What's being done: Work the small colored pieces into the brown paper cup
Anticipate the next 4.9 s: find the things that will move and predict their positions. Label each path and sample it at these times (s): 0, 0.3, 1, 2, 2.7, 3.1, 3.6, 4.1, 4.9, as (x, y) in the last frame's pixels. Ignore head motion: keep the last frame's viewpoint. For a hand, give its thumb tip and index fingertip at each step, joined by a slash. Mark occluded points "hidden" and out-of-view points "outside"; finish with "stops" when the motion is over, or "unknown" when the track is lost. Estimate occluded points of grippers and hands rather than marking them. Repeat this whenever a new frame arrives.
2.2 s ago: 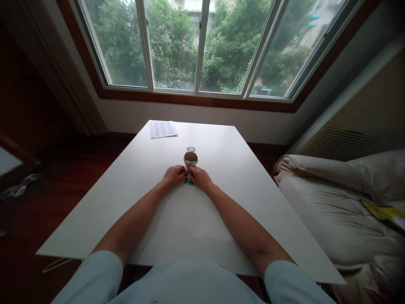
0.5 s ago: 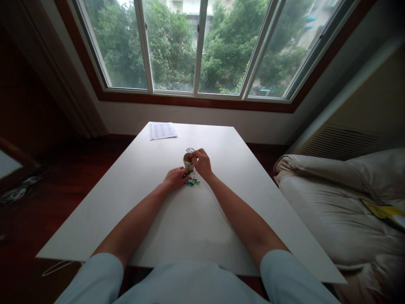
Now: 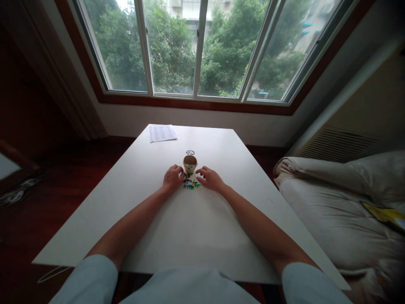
left hand: (184, 174)/(184, 174) (184, 176)/(185, 175) (186, 188)/(187, 179) (184, 184)/(186, 184) (184, 186)/(187, 185) (185, 187)/(187, 187) (184, 185)/(187, 186) (186, 177)/(188, 179) (187, 168)/(192, 163)
right hand: (198, 178)/(196, 175) (198, 183)/(196, 181) (201, 175)/(198, 175) (193, 162)/(191, 162) (206, 163)/(204, 164) (201, 167)/(200, 169) stops

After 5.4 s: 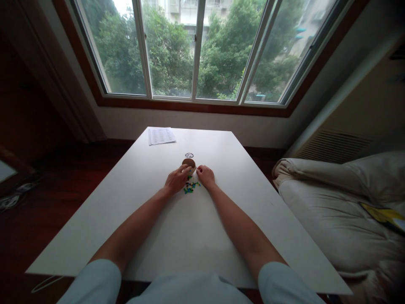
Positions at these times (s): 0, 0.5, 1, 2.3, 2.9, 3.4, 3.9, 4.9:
left hand: (186, 175)/(192, 168) (185, 175)/(190, 170) (183, 174)/(187, 173) (187, 180)/(189, 182) (188, 181)/(190, 183) (188, 182)/(190, 183) (188, 181)/(190, 183) (184, 179)/(184, 178)
right hand: (198, 170)/(198, 171) (196, 177)/(199, 177) (195, 189)/(193, 181) (197, 180)/(195, 180) (203, 161)/(202, 161) (192, 164)/(190, 165) (194, 165)/(193, 163) (199, 171)/(197, 172)

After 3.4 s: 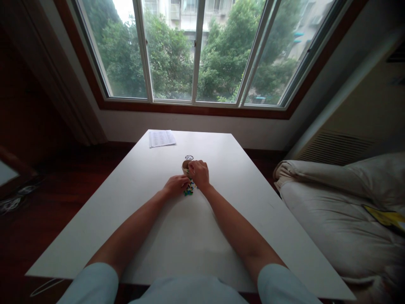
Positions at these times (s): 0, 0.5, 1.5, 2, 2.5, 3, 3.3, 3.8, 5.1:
left hand: (188, 184)/(189, 185) (188, 183)/(189, 185) (183, 181)/(184, 180) (184, 182)/(187, 180) (183, 181)/(183, 181) (177, 177)/(178, 177) (176, 175)/(177, 176) (176, 176)/(177, 176) (180, 178)/(181, 177)
right hand: (191, 166)/(189, 167) (193, 167)/(192, 165) (198, 173)/(197, 174) (193, 176)/(193, 177) (188, 177)/(189, 179) (182, 185)/(183, 184) (183, 184)/(183, 183) (182, 180)/(183, 181) (186, 174)/(183, 167)

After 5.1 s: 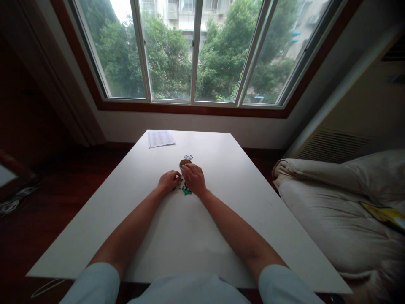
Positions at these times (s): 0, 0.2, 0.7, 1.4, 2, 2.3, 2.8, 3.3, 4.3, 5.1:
left hand: (179, 178)/(180, 177) (180, 179)/(182, 178) (181, 179)/(182, 179) (185, 184)/(187, 181) (188, 190)/(190, 183) (189, 191)/(190, 183) (188, 187)/(190, 184) (188, 187)/(190, 184) (188, 188)/(189, 187) (189, 185)/(188, 187)
right hand: (186, 173)/(182, 167) (186, 172)/(186, 161) (187, 173)/(186, 164) (187, 174)/(184, 169) (186, 173)/(184, 169) (187, 173)/(184, 169) (201, 166)/(197, 165) (200, 167)/(198, 166) stops

